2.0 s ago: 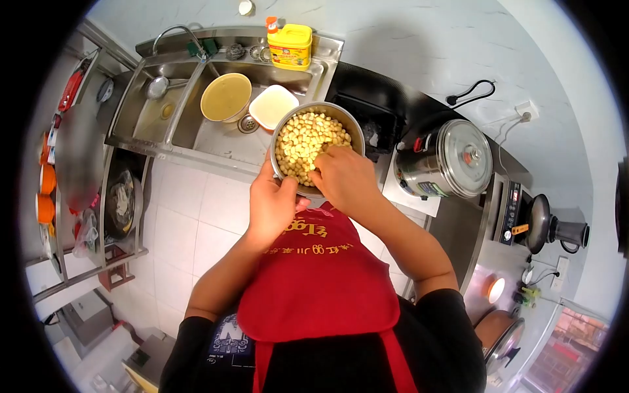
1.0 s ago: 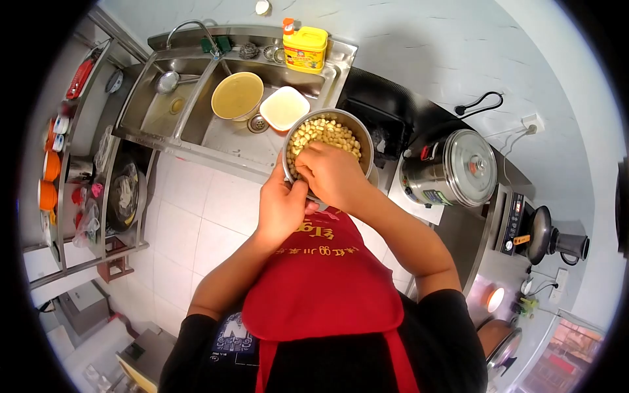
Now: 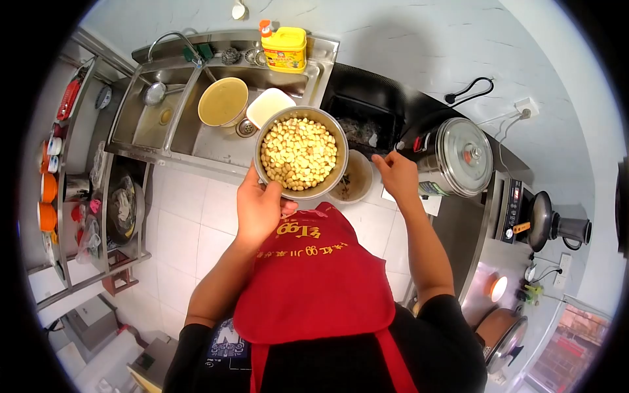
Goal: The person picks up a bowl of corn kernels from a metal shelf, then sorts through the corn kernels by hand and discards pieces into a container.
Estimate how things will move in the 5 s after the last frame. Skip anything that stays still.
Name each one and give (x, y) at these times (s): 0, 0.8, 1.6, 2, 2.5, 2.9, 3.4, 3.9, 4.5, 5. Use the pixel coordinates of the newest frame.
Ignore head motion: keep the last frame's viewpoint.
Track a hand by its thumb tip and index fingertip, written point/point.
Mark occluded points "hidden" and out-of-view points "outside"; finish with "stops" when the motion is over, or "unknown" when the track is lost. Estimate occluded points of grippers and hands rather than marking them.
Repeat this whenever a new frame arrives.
left hand: (275, 183)/(271, 158) (268, 182)/(268, 162) (267, 181)/(261, 161) (265, 185)/(259, 158) (264, 185)/(251, 155) (265, 183)/(259, 153) (269, 182)/(254, 151) (275, 179)/(265, 146) (281, 183)/(269, 149) (285, 188)/(272, 151)
right hand: (376, 158)/(385, 163) (335, 168)/(332, 144) (322, 165)/(326, 146) (324, 152)/(326, 148) (336, 144)/(337, 137) (331, 166)/(326, 163) (361, 154)/(364, 148) (382, 156)/(388, 157) (320, 163)/(327, 154) (295, 176)/(297, 174)

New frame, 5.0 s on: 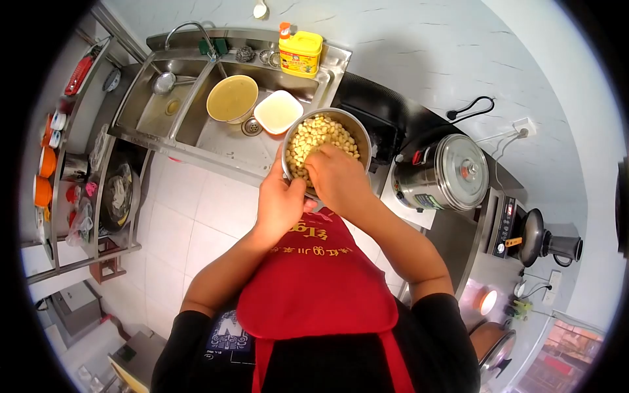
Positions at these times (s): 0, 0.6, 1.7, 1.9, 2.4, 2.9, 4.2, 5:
right hand: (309, 171)/(312, 170) (397, 169)/(397, 165) (338, 154)/(342, 150) (338, 149)/(340, 148) (343, 143)/(335, 139) (360, 148)/(356, 143) (335, 144)/(334, 132) (319, 147)/(320, 142)

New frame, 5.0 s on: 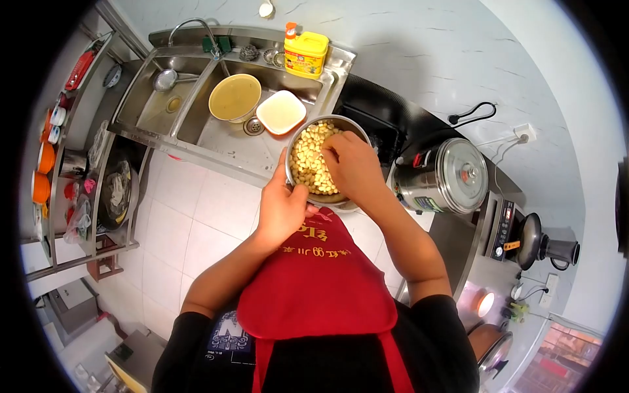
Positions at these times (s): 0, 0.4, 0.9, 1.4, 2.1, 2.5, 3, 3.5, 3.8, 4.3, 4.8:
right hand: (327, 152)/(328, 146) (383, 156)/(384, 150) (367, 167)/(368, 155) (335, 164)/(337, 160) (324, 156)/(327, 156) (326, 158)/(329, 157) (345, 158)/(343, 150) (394, 171)/(394, 165) (392, 170)/(393, 173) (391, 168)/(390, 170) (392, 172)/(396, 169)

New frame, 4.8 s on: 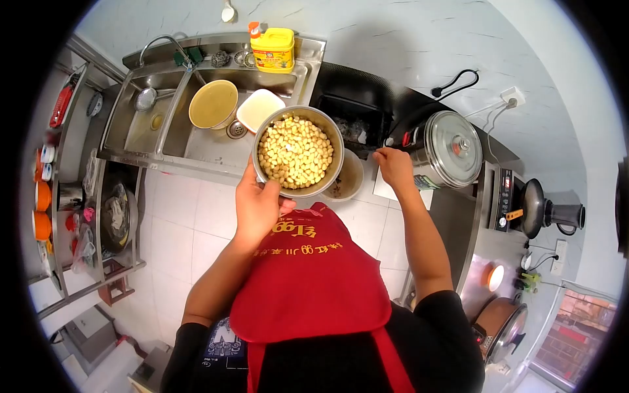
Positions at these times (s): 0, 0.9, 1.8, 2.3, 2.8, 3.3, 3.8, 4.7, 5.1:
left hand: (275, 180)/(264, 151) (273, 181)/(260, 154) (269, 181)/(267, 160) (263, 179)/(260, 154) (261, 183)/(258, 157) (262, 184)/(258, 156) (263, 183)/(258, 155) (267, 180)/(262, 152) (267, 179)/(264, 151)
right hand: (374, 155)/(378, 151) (369, 163)/(373, 157) (333, 162)/(334, 136) (333, 150)/(338, 131) (295, 165)/(295, 160) (298, 177)/(304, 175) (292, 143)/(292, 135) (355, 129)/(354, 125) (376, 141)/(377, 136)

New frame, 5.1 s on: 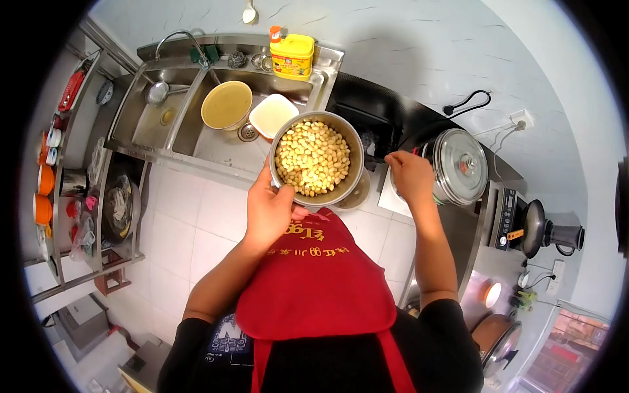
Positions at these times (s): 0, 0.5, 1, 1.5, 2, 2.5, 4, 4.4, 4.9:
metal bowl of corn kernels: (316, 158) (321, 163) (318, 165) (316, 166) (317, 167) (315, 166) (319, 167) (317, 166) (329, 166)
left hand: (286, 186)/(284, 158) (292, 191)/(288, 162) (289, 195)/(285, 165) (288, 198)/(274, 162) (288, 197)/(275, 161) (285, 195)/(277, 161) (293, 197)/(277, 162) (291, 193)/(286, 163) (301, 192)/(293, 163)
right hand: (391, 157)/(392, 151) (296, 159)/(295, 148) (295, 157)/(299, 153) (304, 160)/(309, 154) (292, 166)/(296, 160) (312, 165)/(317, 158) (303, 164)/(309, 160) (361, 151)/(357, 147) (392, 164)/(392, 155)

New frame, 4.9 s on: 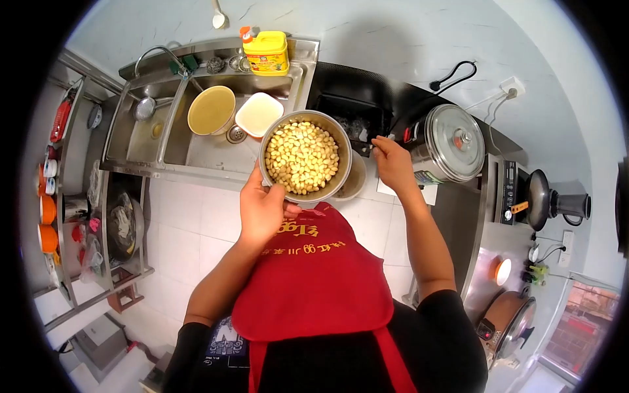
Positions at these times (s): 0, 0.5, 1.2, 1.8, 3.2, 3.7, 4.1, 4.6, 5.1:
right hand: (376, 146)/(375, 137) (312, 158)/(310, 148) (315, 155)/(320, 149) (366, 141)/(362, 135) (300, 163)/(304, 162) (304, 154)/(308, 150) (302, 141)/(297, 129) (371, 148)/(372, 137) (368, 150)/(372, 150)

